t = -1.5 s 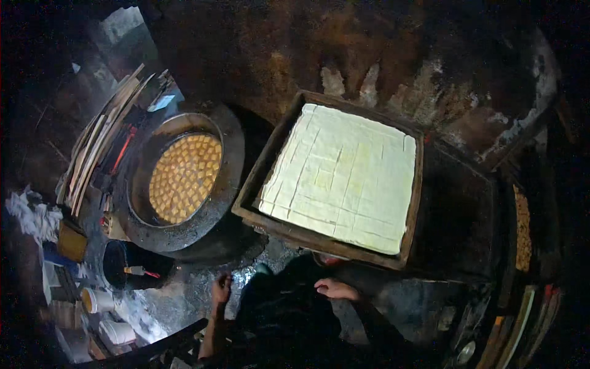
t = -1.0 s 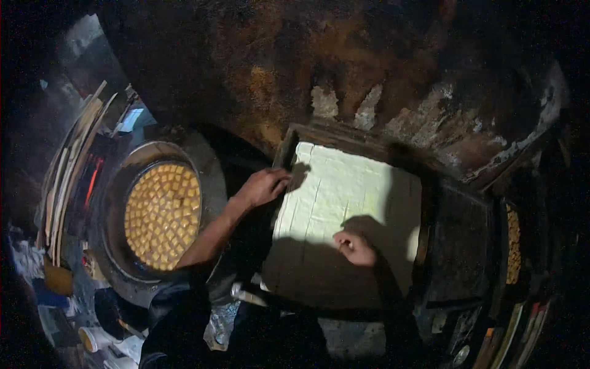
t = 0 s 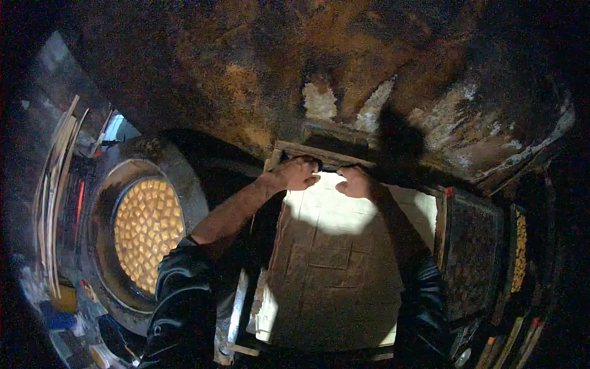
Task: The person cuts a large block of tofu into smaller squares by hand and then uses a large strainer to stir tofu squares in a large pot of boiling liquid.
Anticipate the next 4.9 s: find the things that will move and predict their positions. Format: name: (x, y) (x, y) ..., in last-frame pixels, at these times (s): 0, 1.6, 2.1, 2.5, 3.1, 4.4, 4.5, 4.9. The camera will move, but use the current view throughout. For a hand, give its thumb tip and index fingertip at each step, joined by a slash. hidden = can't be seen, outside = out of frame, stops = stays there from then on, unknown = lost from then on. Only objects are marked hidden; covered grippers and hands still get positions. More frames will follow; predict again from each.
stack of white tofu slices: (329, 178) (328, 179) (331, 178) (335, 181) (343, 183) (323, 178) (323, 180) (322, 192)
left hand: (310, 180)/(310, 172) (327, 182)/(315, 176) (324, 179)/(314, 173) (354, 186)/(347, 182) (359, 186)/(349, 176) (316, 183)/(311, 173) (321, 186)/(314, 175) (315, 198)/(315, 182)
right hand: (338, 187)/(340, 173) (332, 189)/(336, 178) (338, 186)/(339, 173) (367, 189)/(363, 176) (364, 188)/(361, 179) (328, 186)/(327, 175) (331, 187)/(330, 176) (331, 199)/(327, 184)

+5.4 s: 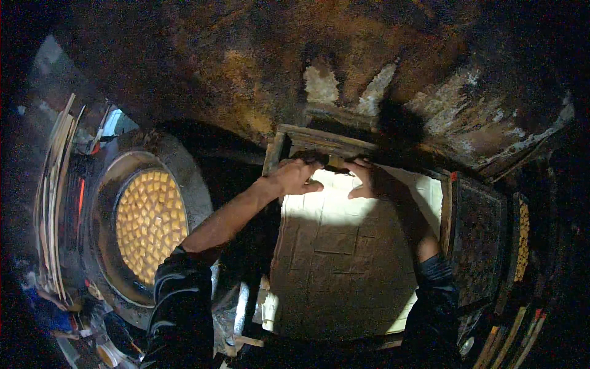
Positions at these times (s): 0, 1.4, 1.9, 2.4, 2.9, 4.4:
stack of white tofu slices: (332, 180) (334, 180) (331, 186) (332, 196) (328, 199) (327, 221)
left hand: (322, 188)/(322, 167) (332, 184)/(320, 170) (329, 195)/(321, 173) (331, 196)/(321, 178) (324, 209)/(313, 189) (326, 221)/(322, 193)
right hand: (349, 198)/(343, 164) (336, 195)/(338, 179) (334, 200)/(341, 177) (332, 206)/(336, 182) (332, 218)/(333, 190) (335, 222)/(338, 199)

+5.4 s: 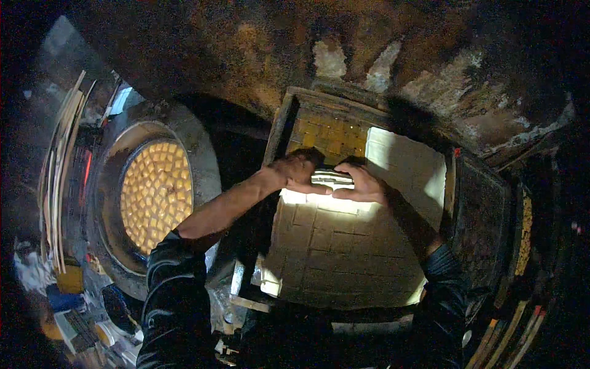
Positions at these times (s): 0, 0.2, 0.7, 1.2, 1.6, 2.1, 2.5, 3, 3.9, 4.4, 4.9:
stack of white tofu slices: (330, 181) (330, 183) (319, 182) (326, 184) (327, 190) (329, 202) (330, 202) (326, 202) (332, 165) (331, 161) (322, 153)
left hand: (325, 193)/(318, 165) (326, 196)/(322, 164) (323, 196)/(318, 168) (321, 201)/(316, 167) (318, 209)/(316, 172) (304, 200)/(322, 180) (302, 221)/(325, 186) (315, 214)/(322, 178) (318, 170)/(325, 138) (319, 170)/(326, 133) (274, 132)/(273, 119)
right hand: (335, 197)/(337, 171) (335, 199)/(338, 168) (332, 202)/(338, 172) (333, 207)/(337, 172) (337, 216)/(336, 174) (342, 218)/(346, 182) (350, 198)/(342, 182) (344, 200)/(340, 186) (343, 174)/(344, 137) stops

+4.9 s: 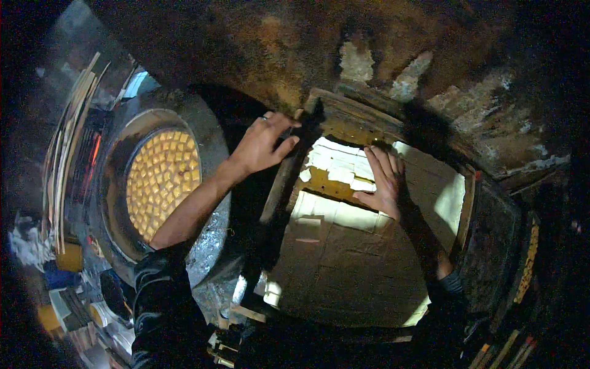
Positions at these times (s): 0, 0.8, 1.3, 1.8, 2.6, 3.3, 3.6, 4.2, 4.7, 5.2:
small white tofu piece: (308, 232) (303, 240) (309, 171) hidden hidden hidden hidden hidden hidden hidden
left hand: (294, 138)/(294, 123) (287, 184)/(289, 172) (290, 181)/(290, 168) (318, 172)/(334, 138) (337, 193)/(345, 180) (336, 190)/(342, 181) (338, 184)/(336, 175) (328, 184)/(334, 181) (326, 188)/(333, 174) (332, 186)/(339, 178)
right hand: (361, 192)/(369, 149) (307, 248)/(304, 235) (320, 176)/(316, 160) (348, 180)/(353, 159) (370, 202)/(369, 188) (359, 196)/(362, 182) (361, 192)/(361, 175) (368, 192)/(366, 188) (364, 190)/(366, 178) (362, 193)/(365, 185)

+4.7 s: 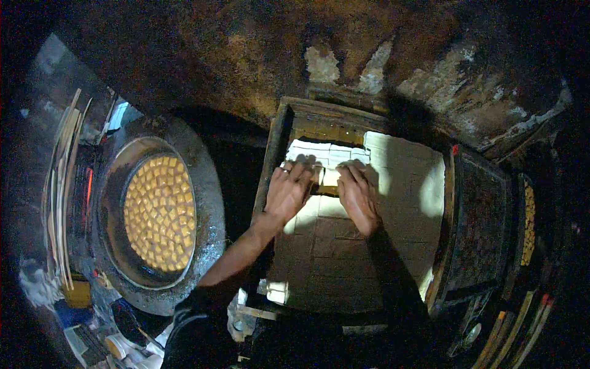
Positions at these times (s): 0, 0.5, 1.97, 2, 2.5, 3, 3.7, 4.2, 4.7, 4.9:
small white tofu piece: hidden hidden (352, 186) (351, 186) (351, 182) (358, 187) (363, 174) (356, 170) stops
left hand: (307, 185)/(310, 172) (312, 183)/(318, 174) (311, 172)/(300, 153) (311, 171)/(300, 153) (297, 155)/(292, 142) (298, 157)/(294, 144) (301, 157)/(296, 144) (300, 159)/(295, 147) (307, 199)/(303, 190) (312, 201)/(306, 193)
right hand: (343, 182)/(342, 170) (341, 185)/(343, 176) (355, 197)/(352, 181) (356, 195)/(352, 180) (356, 183)/(352, 174) (366, 188)/(370, 178) (366, 178)/(361, 182) (358, 178)/(354, 182) (339, 204)/(342, 192) (336, 208)/(341, 195)

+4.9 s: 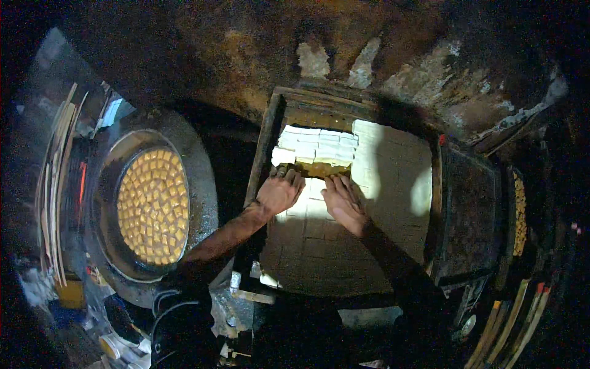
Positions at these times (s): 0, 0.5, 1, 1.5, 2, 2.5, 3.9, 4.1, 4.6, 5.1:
stack of white tofu slices: (313, 186) (313, 187) (315, 187) (314, 192) (310, 205) (300, 202) (316, 208) (314, 207) (312, 210) (315, 203)
left hand: (303, 184)/(297, 176) (304, 182)/(303, 175) (310, 188)/(302, 178) (309, 200)/(303, 183) (304, 206)/(306, 192) (281, 208)/(288, 189) (308, 218)/(311, 195) (305, 217)/(308, 194) (304, 222)/(303, 201) (312, 211)/(304, 191)
right hand: (326, 191)/(331, 178) (321, 193)/(325, 181) (318, 195)/(321, 182) (320, 201)/(323, 186) (318, 215)/(317, 194) (307, 204)/(308, 189) (327, 219)/(327, 198) (326, 221)/(325, 201) (321, 222)/(321, 204) (320, 216)/(321, 196)

